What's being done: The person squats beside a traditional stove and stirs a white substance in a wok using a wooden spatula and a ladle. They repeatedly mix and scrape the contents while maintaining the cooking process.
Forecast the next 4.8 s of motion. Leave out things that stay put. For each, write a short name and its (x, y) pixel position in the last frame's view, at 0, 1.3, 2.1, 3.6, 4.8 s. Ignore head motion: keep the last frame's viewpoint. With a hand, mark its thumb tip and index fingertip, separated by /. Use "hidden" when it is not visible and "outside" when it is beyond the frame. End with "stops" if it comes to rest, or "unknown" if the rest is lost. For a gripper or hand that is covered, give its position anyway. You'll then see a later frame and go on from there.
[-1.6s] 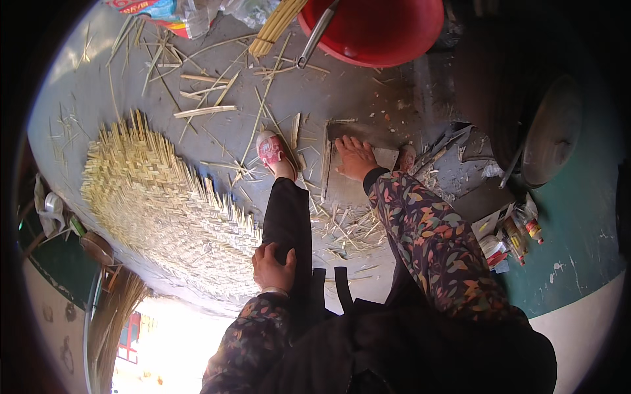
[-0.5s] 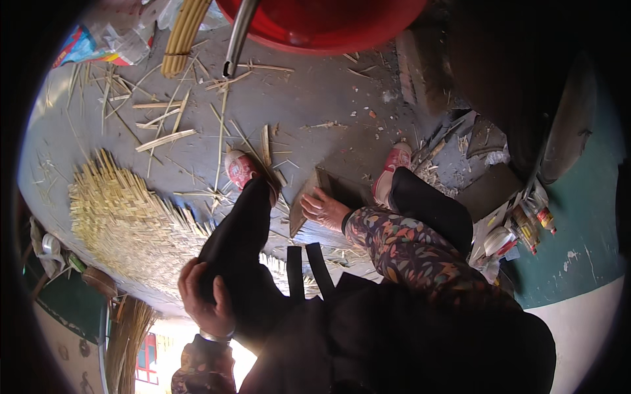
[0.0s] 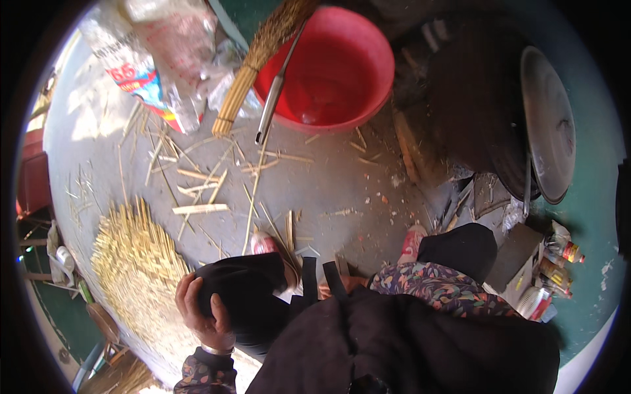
round metal wok lid: (548, 125) (548, 125) (540, 120) (520, 304) (517, 303)
left hand: (213, 298)/(198, 281) (212, 254)/(225, 255) (335, 241)/(319, 224) (409, 175)/(384, 161) (360, 183)/(345, 175)
right hand: (325, 278)/(322, 283) (531, 253)/(540, 238) (551, 106)/(553, 108) (524, 310)/(527, 310) (514, 309)/(517, 307)

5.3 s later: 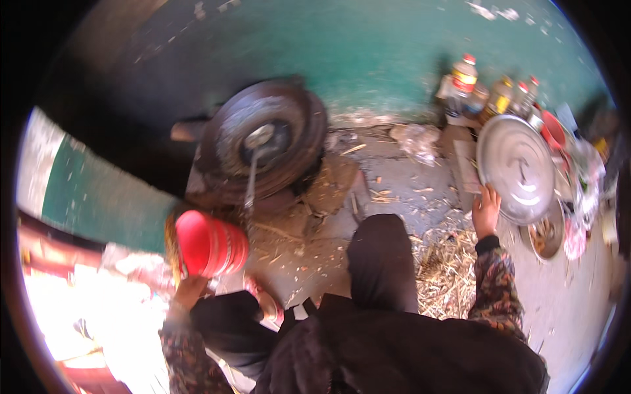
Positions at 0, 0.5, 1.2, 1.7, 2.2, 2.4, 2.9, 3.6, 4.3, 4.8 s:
straw pot brush: (173, 246) (168, 254) (177, 256) (157, 211) (246, 152) (260, 137) (262, 138) (245, 141) (252, 119) (241, 155)
long metal ladle: (253, 165) (253, 165) (253, 165) (253, 165) (250, 169) (252, 168) (218, 171) (187, 174) (184, 175) (179, 180)
left hand: (206, 280)/(208, 280) (185, 266)/(173, 262) (185, 275)/(183, 285) (171, 228)/(187, 229) (251, 187)/(261, 194) (259, 177)/(265, 184) (220, 211)/(217, 207) (197, 221)/(198, 213) (195, 220)/(198, 214) (190, 222)/(194, 214)
right hand: (479, 200)/(482, 187) (359, 221)/(351, 207) (333, 216)/(331, 203) (230, 249)/(230, 220) (279, 178)/(282, 163) (288, 157)/(292, 140) (290, 135)/(285, 130) (284, 131)/(268, 128) (283, 102)/(283, 99) (265, 136)/(265, 136)

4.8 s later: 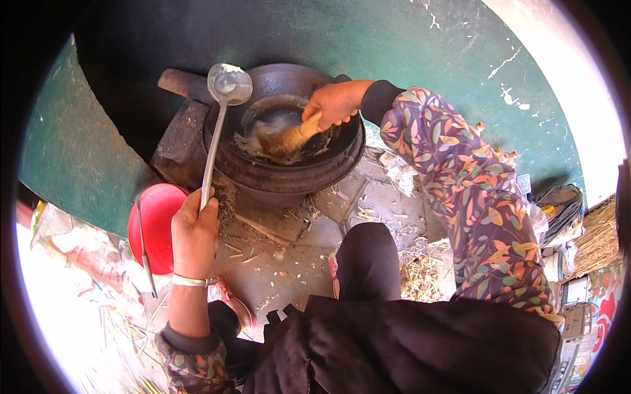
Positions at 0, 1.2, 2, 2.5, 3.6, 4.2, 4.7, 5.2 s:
straw pot brush: (294, 136) (254, 116) (285, 115) (280, 85) (288, 141) (301, 124) (290, 127) (280, 135)
long metal ladle: (216, 135) (221, 128) (216, 138) (226, 127) (208, 126) (220, 123) (227, 125) (223, 128)
left hand: (214, 201)/(215, 190) (218, 193)/(221, 185) (217, 198)/(219, 192) (222, 185)/(225, 180) (207, 184)/(210, 177) (216, 182)/(219, 177) (223, 180)/(226, 175) (219, 186)/(221, 181)
right hand: (329, 128)/(321, 126) (277, 121)/(271, 115) (319, 111)/(306, 105) (301, 91)/(296, 85) (313, 136)/(301, 130) (327, 135)/(329, 132) (316, 141)/(315, 137) (308, 151)/(305, 146)

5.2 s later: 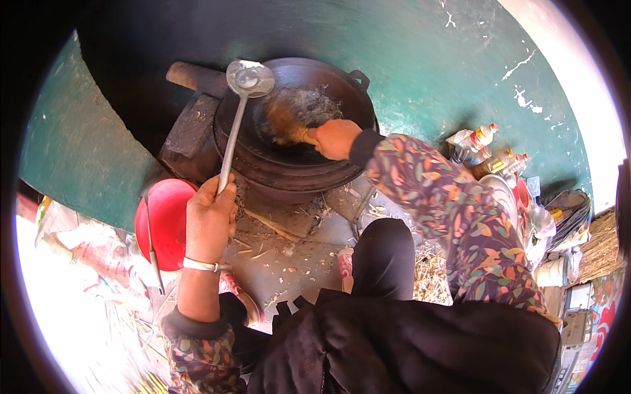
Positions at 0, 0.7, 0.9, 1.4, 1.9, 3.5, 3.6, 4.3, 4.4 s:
straw pot brush: (294, 130) (306, 113) (298, 133) (315, 136) (306, 135) (317, 117) (318, 108) (327, 103) (320, 127)
long metal ladle: (237, 123) (235, 122) (229, 127) (242, 123) (253, 139) (272, 140) stops
left hand: (232, 184)/(234, 178) (232, 179)/(234, 174) (225, 186)/(228, 180) (236, 179)/(240, 177) (240, 178)/(237, 181) (253, 172)/(247, 172) unknown
right hand: (323, 148)/(320, 143) (333, 137)/(333, 135) (330, 152)/(330, 150) (356, 151)/(345, 140) (337, 146)/(331, 138) (348, 117)/(340, 115) (349, 115)/(341, 112) (346, 117)/(342, 108) (348, 127)/(343, 117)

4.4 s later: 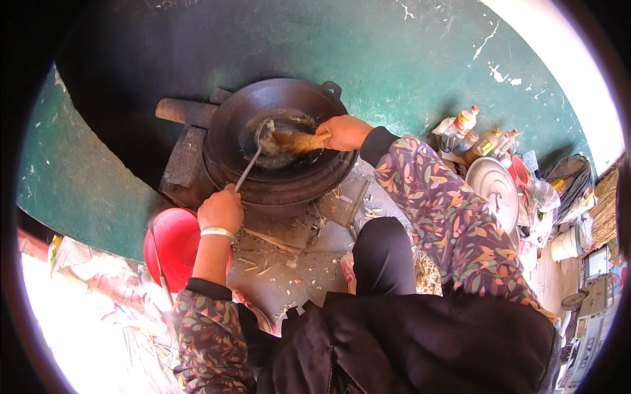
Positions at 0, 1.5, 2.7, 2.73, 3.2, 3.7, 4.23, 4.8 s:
straw pot brush: (298, 142) (285, 121) (301, 123) (299, 121) (300, 118) (294, 111) (305, 123) (303, 130)
long metal ladle: (254, 158) (246, 165) (251, 158) (250, 159) (248, 157) (242, 163) (242, 160) (242, 158)
left hand: (236, 196)/(231, 195) (213, 214)/(211, 203) (212, 223)/(212, 201) (211, 224)/(211, 201) (214, 217)/(209, 205) (214, 222)/(208, 209) stops
right hand: (324, 138)/(318, 128) (321, 137)/(316, 132) (325, 135)/(317, 126) (326, 132)/(317, 121) (319, 133)/(314, 127) (323, 126)/(313, 110) (327, 136)/(320, 124) (323, 141)/(314, 133)

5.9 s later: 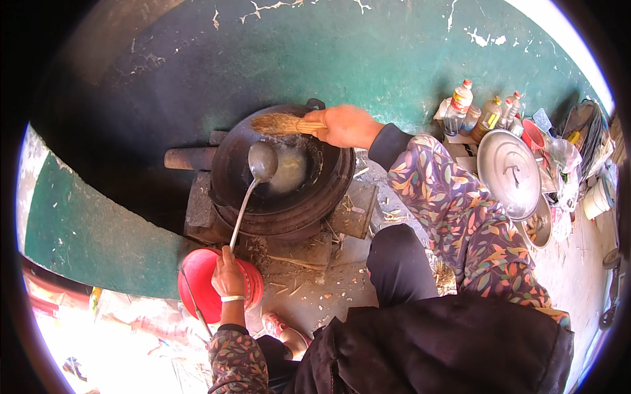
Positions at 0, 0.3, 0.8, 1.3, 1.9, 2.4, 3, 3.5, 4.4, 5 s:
straw pot brush: (288, 124) (269, 134) (289, 150) (275, 138) (290, 142) (272, 139) (294, 148) (265, 180) (283, 155) (294, 152)
long metal ladle: (248, 193) (247, 194) (245, 191) (245, 197) (246, 191) (252, 198) (249, 192) (252, 208) (252, 197) (252, 195)
left hand: (232, 257)/(226, 247) (231, 254)/(225, 246) (232, 255)/(226, 247) (235, 255)/(229, 249) (233, 252)/(228, 248) (238, 255)/(230, 263) (248, 246)/(246, 259) (254, 234)/(260, 249) (256, 237)/(261, 251) (250, 242)/(257, 257)
right hand: (319, 134)/(307, 124) (298, 143)/(291, 139) (315, 157)/(309, 154) (322, 156)/(306, 135) (314, 154)/(309, 147) (301, 154)/(296, 147) (322, 158)/(325, 156) (315, 204)/(297, 191) (312, 178)/(307, 171) (318, 173)/(313, 166)

